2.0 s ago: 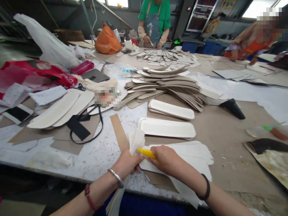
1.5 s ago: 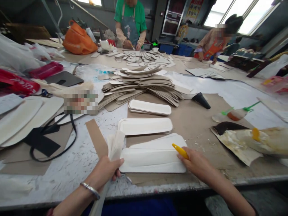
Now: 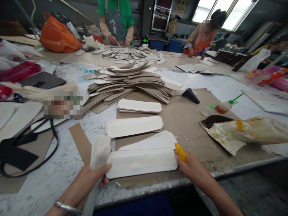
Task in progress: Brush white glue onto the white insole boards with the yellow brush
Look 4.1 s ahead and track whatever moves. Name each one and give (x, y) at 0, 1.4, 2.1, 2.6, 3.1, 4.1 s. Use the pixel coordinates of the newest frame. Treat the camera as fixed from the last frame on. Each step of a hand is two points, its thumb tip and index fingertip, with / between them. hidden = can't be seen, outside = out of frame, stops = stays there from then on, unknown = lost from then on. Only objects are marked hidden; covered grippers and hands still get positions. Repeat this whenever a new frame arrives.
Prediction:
yellow glue brush: (181, 154) (173, 129) (169, 115) (171, 118) (197, 152) (168, 157)
bunch of thin white strips: (97, 171) (86, 157) (98, 135) hidden hidden (104, 169)
white insole board: (142, 163) (135, 138) (133, 125) (132, 128) stops
single thin white strip: (142, 162) (135, 138) (133, 125) (132, 128) stops
left hand: (114, 163)/(109, 175) (102, 142)/(102, 146) (110, 130)/(107, 136) unknown
right hand: (177, 155)/(176, 158) (160, 129)/(167, 137) (160, 115)/(163, 120) (168, 119)/(168, 122) (198, 138)/(186, 144) (163, 155)/(159, 152)

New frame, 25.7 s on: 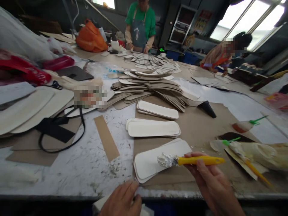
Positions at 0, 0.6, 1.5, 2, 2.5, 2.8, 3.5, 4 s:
yellow glue brush: (191, 161) (170, 163) (202, 154) (199, 158) (184, 165) (162, 168) (211, 155) (201, 159)
bunch of thin white strips: hidden (120, 208) hidden hidden (122, 204) (122, 204) (122, 204) (140, 206)
right hand: (199, 160)/(193, 154) (173, 164)/(168, 158) (201, 155)/(197, 150) (200, 160)/(195, 154) (185, 167)/(180, 159) (168, 170)/(163, 165) (211, 156)/(207, 150) (202, 160)/(195, 154)

